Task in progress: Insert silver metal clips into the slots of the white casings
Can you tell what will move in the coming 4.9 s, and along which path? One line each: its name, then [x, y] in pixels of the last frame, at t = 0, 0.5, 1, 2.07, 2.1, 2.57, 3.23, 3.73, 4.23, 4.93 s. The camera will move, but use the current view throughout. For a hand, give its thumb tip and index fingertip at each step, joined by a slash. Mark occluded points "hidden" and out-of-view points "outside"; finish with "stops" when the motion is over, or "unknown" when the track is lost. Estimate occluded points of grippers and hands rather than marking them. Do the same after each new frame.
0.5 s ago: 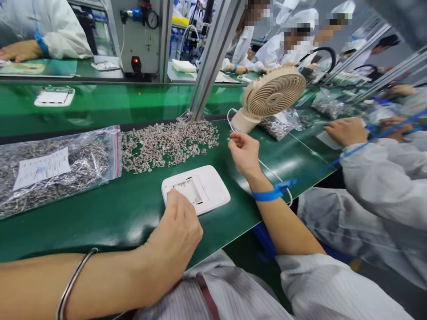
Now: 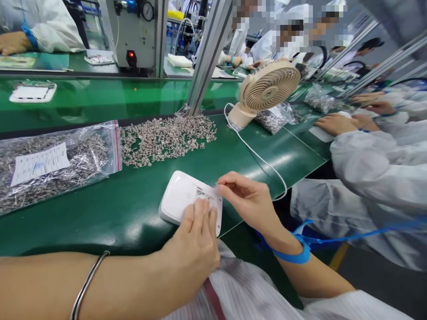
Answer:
white plastic casing: [190, 203] [190, 200] [193, 196] [192, 193] [192, 193] [189, 194] [190, 194] [157, 212] outside outside
white plastic casing: hidden hidden hidden [281, 145] [281, 145] [281, 145] [263, 141] [241, 178] [212, 203] [215, 205]
small silver metal clip: [216, 187] [210, 194] [212, 195] [210, 191] [210, 191] hidden hidden hidden hidden hidden
left hand: [202, 242]/[216, 211] [208, 237]/[213, 207] [211, 228]/[216, 205] [211, 225]/[214, 202] [211, 224]/[214, 202] [210, 223]/[212, 200] [206, 224]/[211, 201] [184, 252]/[170, 235] [176, 245]/[167, 219] [233, 240]/[224, 218]
right hand: [219, 185]/[218, 189] [216, 194]/[211, 202] [220, 202]/[210, 199] [217, 200]/[208, 201] [218, 199]/[209, 200] [212, 191]/[208, 186] [257, 150]/[281, 139] [237, 198]/[250, 167] [215, 142]/[208, 140] [213, 144]/[207, 146]

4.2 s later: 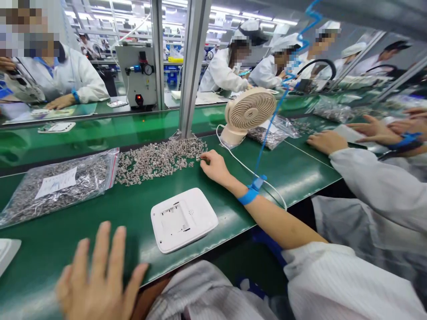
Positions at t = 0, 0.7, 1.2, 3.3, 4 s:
white plastic casing: [183, 219] [186, 221] [171, 226] [166, 219] [176, 222]
small silver metal clip: hidden hidden [192, 167] [186, 169] [185, 201]
left hand: [147, 257]/[135, 228] [202, 258]/[195, 235] [210, 234]/[190, 220] [206, 233]/[194, 215] [212, 231]/[194, 212]
right hand: [202, 162]/[197, 160] [202, 164]/[197, 165] [196, 167]/[192, 168] [186, 173]/[189, 175] [188, 200]/[189, 206]

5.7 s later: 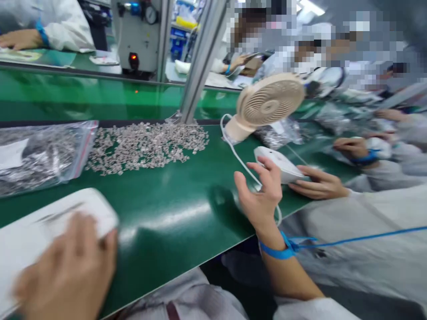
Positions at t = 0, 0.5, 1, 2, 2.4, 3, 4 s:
white plastic casing: [279, 164] [270, 155] [215, 217] [149, 232] [150, 229] [149, 227] [150, 226]
small silver metal clip: hidden hidden hidden [195, 153] [197, 159] [171, 195] [171, 206]
right hand: [238, 174]/[246, 166] [254, 157]/[276, 152] [225, 236]/[238, 203] [197, 154]/[194, 158] [198, 161]/[198, 160] [174, 191]/[175, 197] [181, 211]/[172, 212]

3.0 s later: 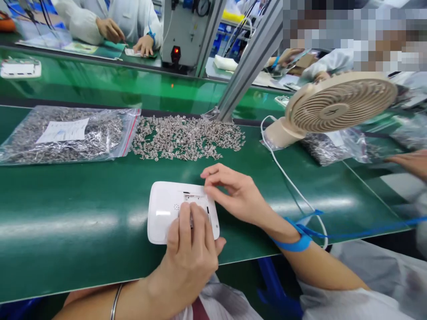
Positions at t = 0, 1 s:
small silver metal clip: [204, 187] [203, 197]
right hand: [208, 184]/[208, 189] [213, 205]/[203, 203]

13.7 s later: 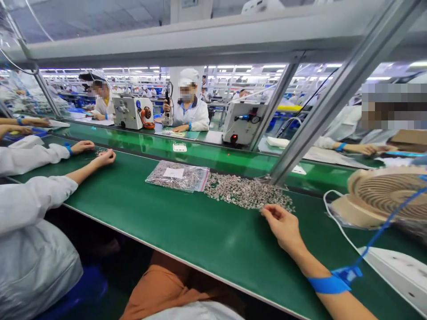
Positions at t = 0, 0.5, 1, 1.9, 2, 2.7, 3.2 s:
white plastic casing: [400, 277] [386, 276] [373, 275] [233, 218] [234, 220] [229, 238] [229, 238]
small silver metal clip: [261, 210] hidden hidden outside [419, 299] [247, 227] [242, 224]

